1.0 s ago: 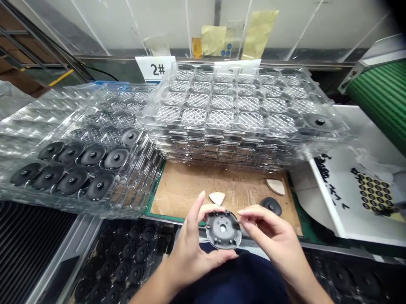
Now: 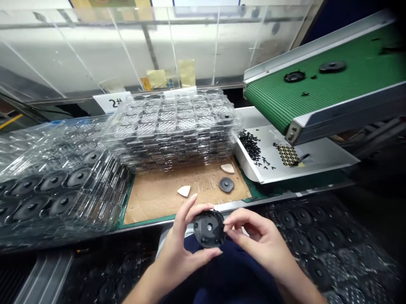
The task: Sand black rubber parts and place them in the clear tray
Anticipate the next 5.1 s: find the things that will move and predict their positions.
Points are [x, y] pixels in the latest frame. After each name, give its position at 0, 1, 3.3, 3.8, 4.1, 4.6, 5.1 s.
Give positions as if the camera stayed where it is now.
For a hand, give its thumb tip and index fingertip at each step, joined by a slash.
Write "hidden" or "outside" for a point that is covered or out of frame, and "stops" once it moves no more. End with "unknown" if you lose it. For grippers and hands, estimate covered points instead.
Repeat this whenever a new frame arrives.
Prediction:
black rubber oval part: [209, 229] [221, 226] hidden hidden hidden hidden hidden
black rubber oval part: [294, 77] [294, 77] [294, 77] [289, 51] [238, 150] [180, 189] [165, 193]
left hand: [216, 250]/[194, 197] [225, 241]/[218, 211] unknown
right hand: [226, 231]/[222, 227] [235, 229]/[238, 236] [296, 68]/[298, 66] [270, 55]/[287, 35] [222, 127]/[217, 126] [170, 179]/[175, 167] [159, 192]/[166, 177]

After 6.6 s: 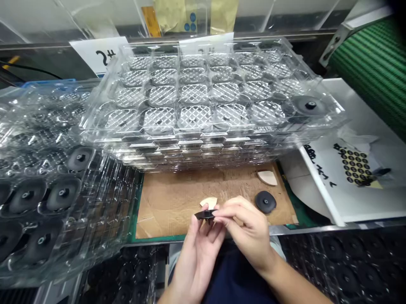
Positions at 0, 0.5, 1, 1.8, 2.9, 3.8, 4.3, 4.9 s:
black rubber oval part: [207, 215] [202, 213] [178, 210] [187, 216] [194, 210] [189, 205] [189, 200] [197, 209]
cream wedge-shaped sanding sponge: [209, 203] [209, 203] [203, 212] [199, 205] [214, 218] [216, 208] [231, 205] [223, 201]
left hand: [197, 215]/[204, 211] [189, 215]/[197, 203] [165, 216]/[169, 200] [185, 229]/[175, 204] [199, 219]/[183, 196] [181, 224]/[176, 193] [183, 206]/[177, 189] [200, 220]/[183, 198]
right hand: [219, 214]/[216, 219] [240, 189]/[236, 190] [203, 212]/[199, 210] [202, 219]/[191, 218] [217, 220]/[204, 212] [221, 227]/[207, 226] [230, 210]/[228, 205] [222, 220]/[208, 211]

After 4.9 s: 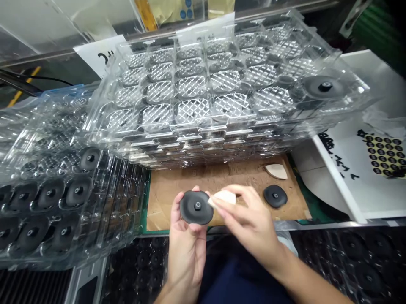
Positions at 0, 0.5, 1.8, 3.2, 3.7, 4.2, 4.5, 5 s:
black rubber oval part: [197, 207] [198, 212] [208, 219] [230, 235] [235, 246] [233, 234] [209, 209] [210, 205]
cream wedge-shaped sanding sponge: [223, 199] [223, 201] [229, 219] [243, 257] [230, 218] [228, 201] [230, 209] [235, 190]
left hand: [199, 219]/[183, 197] [200, 225]/[183, 200] [211, 227]/[202, 196] [234, 249]/[225, 208] [229, 255]/[229, 219] [232, 245]/[227, 199] [203, 214]/[201, 191] [202, 212]/[205, 191]
right hand: [221, 218]/[207, 210] [219, 223]/[206, 213] [232, 215]/[215, 213] [255, 255]/[236, 260] [237, 226]/[218, 233] [236, 206]/[220, 203] [230, 204]/[225, 202] [232, 195]/[225, 185]

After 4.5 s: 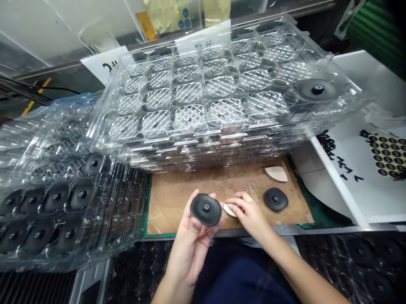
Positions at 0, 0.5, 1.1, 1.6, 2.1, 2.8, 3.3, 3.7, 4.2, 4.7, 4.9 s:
black rubber oval part: [206, 209] [207, 206] [210, 217] [216, 231] [207, 236] [209, 237] [211, 237] [203, 209] [203, 224] [214, 273] outside
cream wedge-shaped sanding sponge: [230, 209] [234, 190] [216, 224] [211, 208] [217, 190] [208, 214] [221, 210] [228, 208] [193, 209] [206, 206] [210, 205]
left hand: [199, 214]/[199, 192] [198, 212]/[203, 191] [214, 223]/[209, 201] [212, 239]/[215, 202] [195, 256]/[212, 210] unknown
right hand: [229, 205]/[224, 203] [230, 196]/[222, 185] [211, 221]/[196, 218] [228, 224]/[209, 226] [221, 201]/[207, 197] [205, 236]/[187, 234] [207, 221]/[186, 228] [226, 205]/[219, 202] [206, 216]/[193, 211] [205, 267]/[191, 279] [203, 300]/[185, 297]

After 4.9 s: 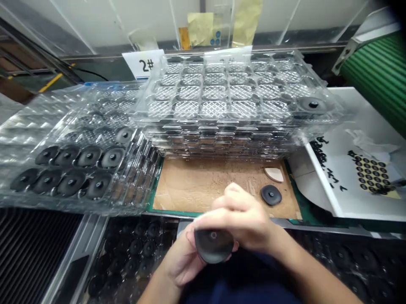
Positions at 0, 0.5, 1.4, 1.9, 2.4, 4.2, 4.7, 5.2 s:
black rubber oval part: [214, 240] [193, 291] [197, 246] [142, 283] hidden hidden hidden hidden
left hand: [210, 229]/[227, 227] [163, 278]/[206, 251] [188, 272]/[192, 238] [144, 274]/[146, 268] unknown
right hand: [219, 218]/[203, 222] [228, 210]/[221, 204] [208, 245]/[206, 248] [202, 240]/[199, 236] [195, 237]/[198, 237] unknown

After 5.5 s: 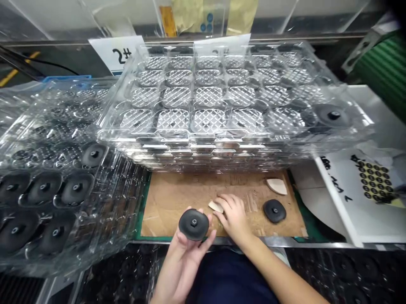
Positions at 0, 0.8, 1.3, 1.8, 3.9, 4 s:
black rubber oval part: [193, 224] [205, 204] [203, 204] [205, 202] [242, 237] [241, 231]
cream wedge-shaped sanding sponge: [216, 206] [219, 220] [218, 219] [222, 214] hidden [239, 190]
left hand: [178, 229]/[188, 209] [205, 212]/[193, 193] [203, 211]/[192, 191] [206, 210]/[194, 190] [238, 233]/[239, 217] [235, 237]/[239, 212]
right hand: [216, 210]/[213, 202] [222, 216]/[211, 208] [221, 215]/[210, 207] [225, 212]/[217, 203] [243, 210]/[224, 220] [238, 192]/[229, 186]

